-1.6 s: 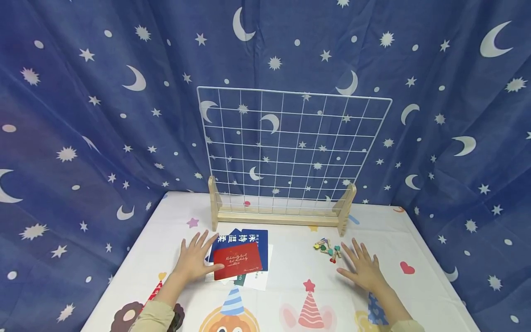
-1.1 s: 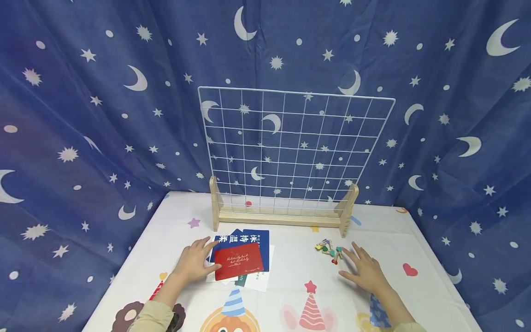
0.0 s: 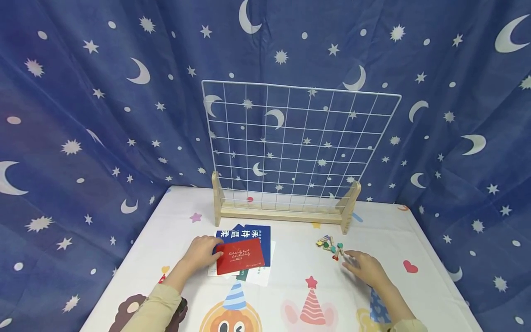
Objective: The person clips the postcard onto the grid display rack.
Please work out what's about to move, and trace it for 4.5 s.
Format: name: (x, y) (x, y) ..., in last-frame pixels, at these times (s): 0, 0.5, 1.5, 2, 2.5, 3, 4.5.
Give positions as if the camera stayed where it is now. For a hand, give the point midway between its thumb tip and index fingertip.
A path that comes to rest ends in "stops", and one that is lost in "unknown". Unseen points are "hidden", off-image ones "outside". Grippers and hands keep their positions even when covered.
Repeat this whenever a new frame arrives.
red postcard: (240, 256) (240, 256) (241, 257) (241, 256) (242, 258) (238, 255) (235, 229)
left hand: (222, 250) (228, 248) (242, 247) (242, 248) (239, 250) (238, 245) (236, 219)
right hand: (342, 259) (342, 257) (341, 251) (340, 249) stops

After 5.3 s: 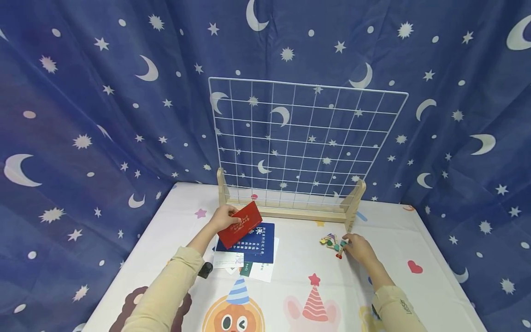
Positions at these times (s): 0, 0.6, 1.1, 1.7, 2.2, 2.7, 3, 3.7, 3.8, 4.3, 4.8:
red postcard: (240, 225) (237, 222) (237, 220) (233, 212) (233, 204) (231, 197) (231, 192) (232, 176) (232, 174) (232, 161) (230, 149)
wooden clip with green decoration: (344, 243) (345, 244) (348, 247) (348, 240) (343, 231) (339, 225) (337, 220) (328, 207) (325, 204) (317, 182) (309, 161)
left hand: (239, 217) (235, 215) (231, 213) (230, 202) (224, 196) (221, 190) (220, 183) (217, 167) (217, 165) (219, 151) (217, 135)
right hand: (344, 243) (345, 246) (348, 247) (348, 239) (343, 232) (340, 225) (338, 221) (328, 206) (325, 204) (318, 180) (311, 158)

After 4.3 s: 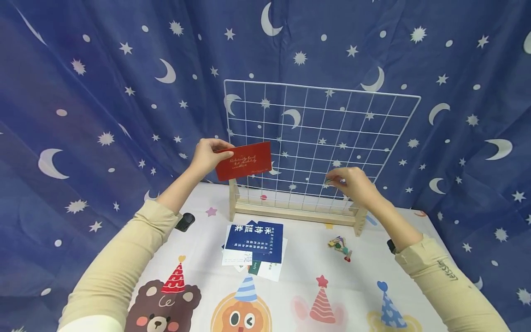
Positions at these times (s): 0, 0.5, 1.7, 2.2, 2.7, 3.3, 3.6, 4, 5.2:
red postcard: (244, 160) (243, 148) (246, 122) (247, 119) stops
wooden clip with green decoration: (327, 183) (319, 162) (280, 108) (272, 101) stops
left hand: (232, 150) (231, 135) (234, 107) (236, 104) (237, 102) (240, 101) (240, 100) (238, 101) (229, 133)
right hand: (328, 181) (321, 159) (282, 101) (272, 94) (271, 95) (270, 96) (269, 94) (273, 93) (291, 118)

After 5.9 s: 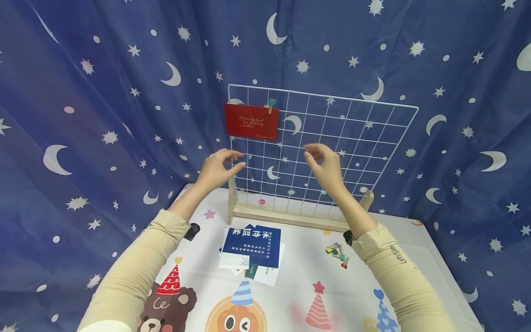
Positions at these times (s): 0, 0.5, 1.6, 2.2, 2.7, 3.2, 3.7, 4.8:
left hand: (242, 161) (249, 179) (247, 211) (246, 222) (248, 231) (250, 234) (250, 233) (245, 240)
right hand: (304, 150) (310, 171) (338, 210) (342, 228) (346, 235) (344, 239) (341, 237) (339, 239)

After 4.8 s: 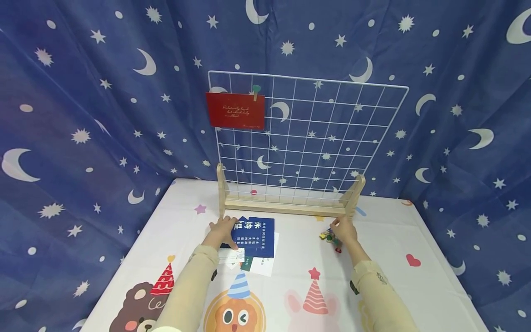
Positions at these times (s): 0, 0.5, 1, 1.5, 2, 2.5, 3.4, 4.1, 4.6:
blue postcard with large white characters: (241, 235) (239, 235) (239, 238) (242, 243) (242, 240) (245, 231) (253, 225) (256, 219) (260, 211)
left hand: (237, 235) (236, 233) (232, 231) (234, 234) (234, 236) (235, 230) (241, 226) (245, 224) (250, 215)
right hand: (332, 227) (331, 226) (332, 228) (332, 231) (330, 231) (328, 232) (324, 228) (323, 225) (321, 220)

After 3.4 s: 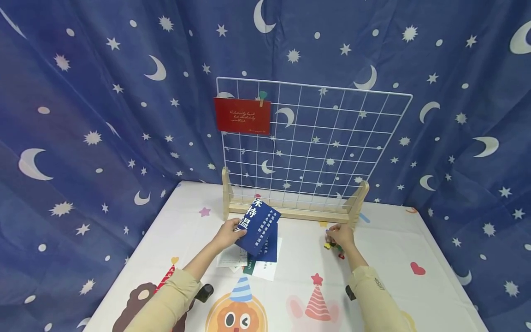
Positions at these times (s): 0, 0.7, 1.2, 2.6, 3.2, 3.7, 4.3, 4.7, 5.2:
blue postcard with large white characters: (256, 228) (260, 222) (264, 214) (275, 191) (279, 179) (283, 168) (286, 155) (288, 145) (288, 134)
wooden clip with purple decoration: (328, 231) (326, 229) (323, 226) (319, 210) (321, 196) (321, 188) (318, 164) (320, 147) (320, 125)
left hand: (245, 229) (249, 227) (253, 219) (264, 195) (267, 183) (271, 174) (274, 160) (278, 152) (279, 142)
right hand: (328, 233) (327, 230) (324, 225) (320, 209) (321, 194) (323, 183) (320, 158) (322, 141) (323, 117)

